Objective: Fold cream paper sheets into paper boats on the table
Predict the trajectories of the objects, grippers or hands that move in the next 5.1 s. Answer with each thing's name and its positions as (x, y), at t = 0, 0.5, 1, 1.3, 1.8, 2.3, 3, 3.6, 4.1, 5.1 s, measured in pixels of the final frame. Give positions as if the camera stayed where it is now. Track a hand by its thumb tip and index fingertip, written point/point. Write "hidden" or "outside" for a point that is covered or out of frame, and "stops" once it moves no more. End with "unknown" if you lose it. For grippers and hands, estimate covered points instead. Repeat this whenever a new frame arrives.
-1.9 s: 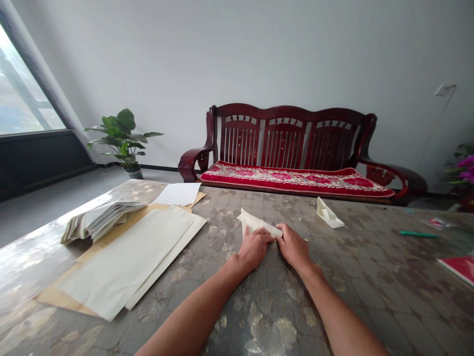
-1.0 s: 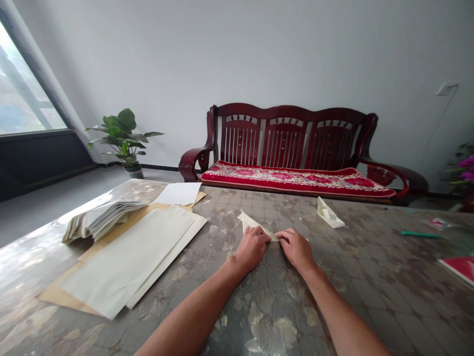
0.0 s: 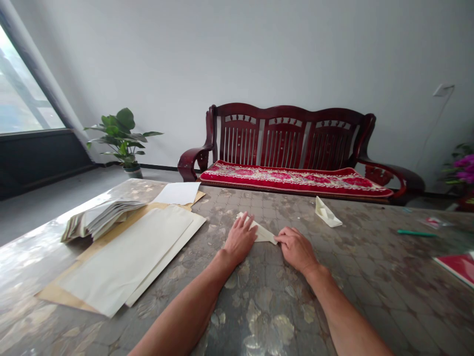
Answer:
cream paper sheet partly folded into a boat: (258, 232) (254, 225) (241, 221) (255, 244) (257, 253) (258, 252) (263, 250) (258, 253) (263, 264) (279, 280)
left hand: (255, 236)/(257, 229) (257, 239)/(264, 238) (260, 232)/(263, 236) (262, 230)/(268, 229) (266, 250)/(273, 246) (264, 244)/(270, 241) (264, 243)/(274, 240) (272, 238)/(271, 241) (273, 240)/(273, 234) (271, 246)/(273, 239)
right hand: (284, 240)/(273, 241) (283, 241)/(272, 240) (276, 237)/(274, 239) (276, 230)/(274, 233) (276, 234)/(272, 236) (283, 239)/(273, 238) (284, 242)/(273, 239) (290, 241)/(282, 242) (292, 240)/(282, 239) (294, 239)/(282, 235)

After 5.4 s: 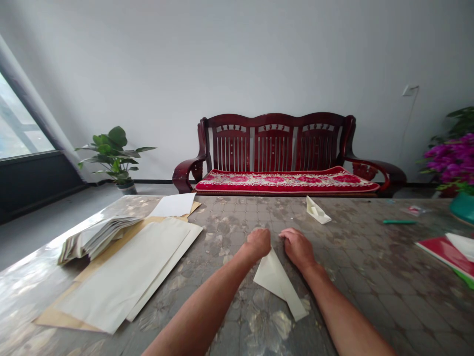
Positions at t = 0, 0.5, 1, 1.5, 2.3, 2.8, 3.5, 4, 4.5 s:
cream paper sheet partly folded into a boat: (277, 280) (274, 257) (257, 236) (253, 235) (254, 236) (256, 236) stops
left hand: (266, 248)/(268, 243) (254, 235)/(258, 230) (232, 241)/(236, 247) (234, 247)/(233, 253) (239, 248)/(238, 239) (238, 243)/(237, 244) stops
right hand: (288, 239)/(277, 237) (286, 231)/(279, 227) (288, 227)/(282, 224) (280, 234)/(277, 229) (277, 232)/(276, 234) (278, 232)/(275, 232) (279, 233)/(277, 234) (280, 239)/(274, 234) (276, 239)/(272, 238)

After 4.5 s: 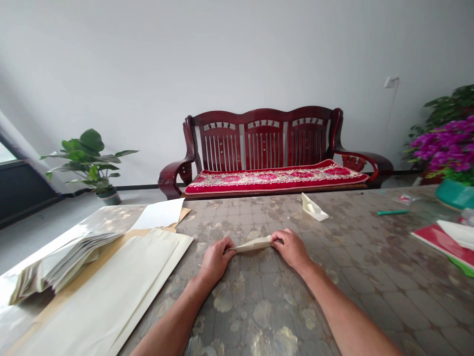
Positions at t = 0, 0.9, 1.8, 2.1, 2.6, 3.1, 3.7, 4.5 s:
cream paper sheet partly folded into a boat: (253, 244) (255, 245) (252, 240) (251, 242) (252, 245) (247, 240) (246, 240) (243, 245)
left hand: (233, 250)/(232, 253) (232, 252)/(233, 254) (235, 248)/(238, 241) (234, 248)/(237, 240) (234, 252)/(240, 238) (273, 254)/(274, 239) stops
right hand: (274, 242)/(270, 242) (276, 243)/(273, 243) (277, 238)/(274, 239) (274, 239)/(273, 243) (279, 243)/(272, 248) (279, 242)/(275, 248) (280, 244)/(275, 248) (285, 246)/(275, 248)

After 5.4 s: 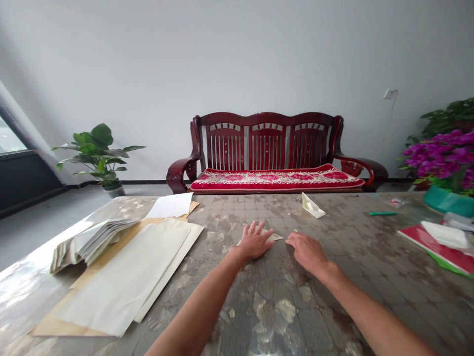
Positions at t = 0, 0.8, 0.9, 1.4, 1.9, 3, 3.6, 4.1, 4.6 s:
cream paper sheet partly folded into a boat: (264, 236) (262, 228) (261, 227) (263, 222) (257, 231) (257, 243) (259, 246) stops
left hand: (273, 242)/(272, 229) (250, 238)/(254, 230) (250, 235)/(252, 230) (255, 234)/(258, 233) (249, 230)/(252, 231) (249, 238)/(251, 236) (250, 248)/(254, 246) (249, 249)/(255, 248) (251, 254)/(256, 249)
right hand: (297, 245)/(285, 248) (283, 234)/(281, 220) (280, 233)/(281, 218) (262, 229)/(261, 225) (264, 230)/(259, 223) (268, 247)/(259, 236) (270, 250)/(259, 238) (270, 250)/(264, 251) (273, 249)/(264, 251)

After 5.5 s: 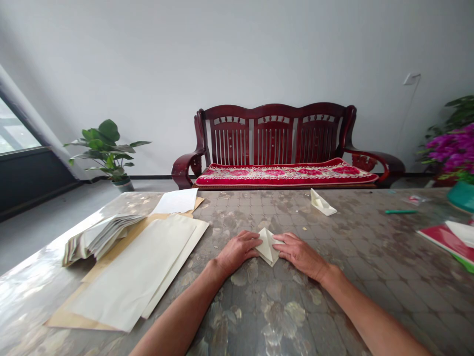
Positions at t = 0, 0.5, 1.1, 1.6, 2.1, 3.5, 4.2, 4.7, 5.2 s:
left hand: (260, 254)/(264, 244) (263, 252)/(266, 251) (263, 252)/(266, 255) (266, 262)/(270, 255) (269, 280)/(276, 256) (265, 272)/(271, 252) (257, 249)/(261, 239) (256, 244)/(258, 244) (253, 240)/(253, 246)
right hand: (279, 253)/(271, 250) (279, 252)/(271, 249) (279, 251)/(269, 247) (278, 254)/(269, 249) (276, 250)/(267, 242) (279, 243)/(270, 231) (283, 245)/(273, 242) (281, 242)/(275, 243) (280, 242)/(276, 243)

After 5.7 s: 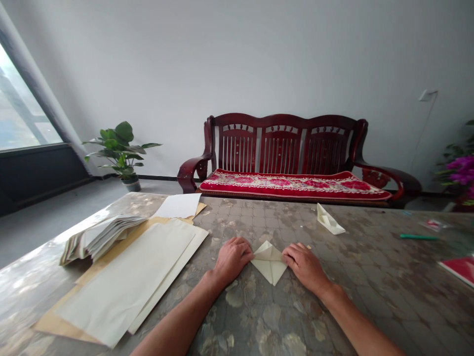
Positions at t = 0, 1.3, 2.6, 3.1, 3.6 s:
left hand: (252, 254)/(251, 259) (253, 253)/(251, 256) (247, 257)/(250, 260) (246, 257)/(251, 249) (255, 266)/(274, 253)
right hand: (282, 254)/(284, 261) (281, 251)/(284, 256) (280, 255)/(275, 254) stops

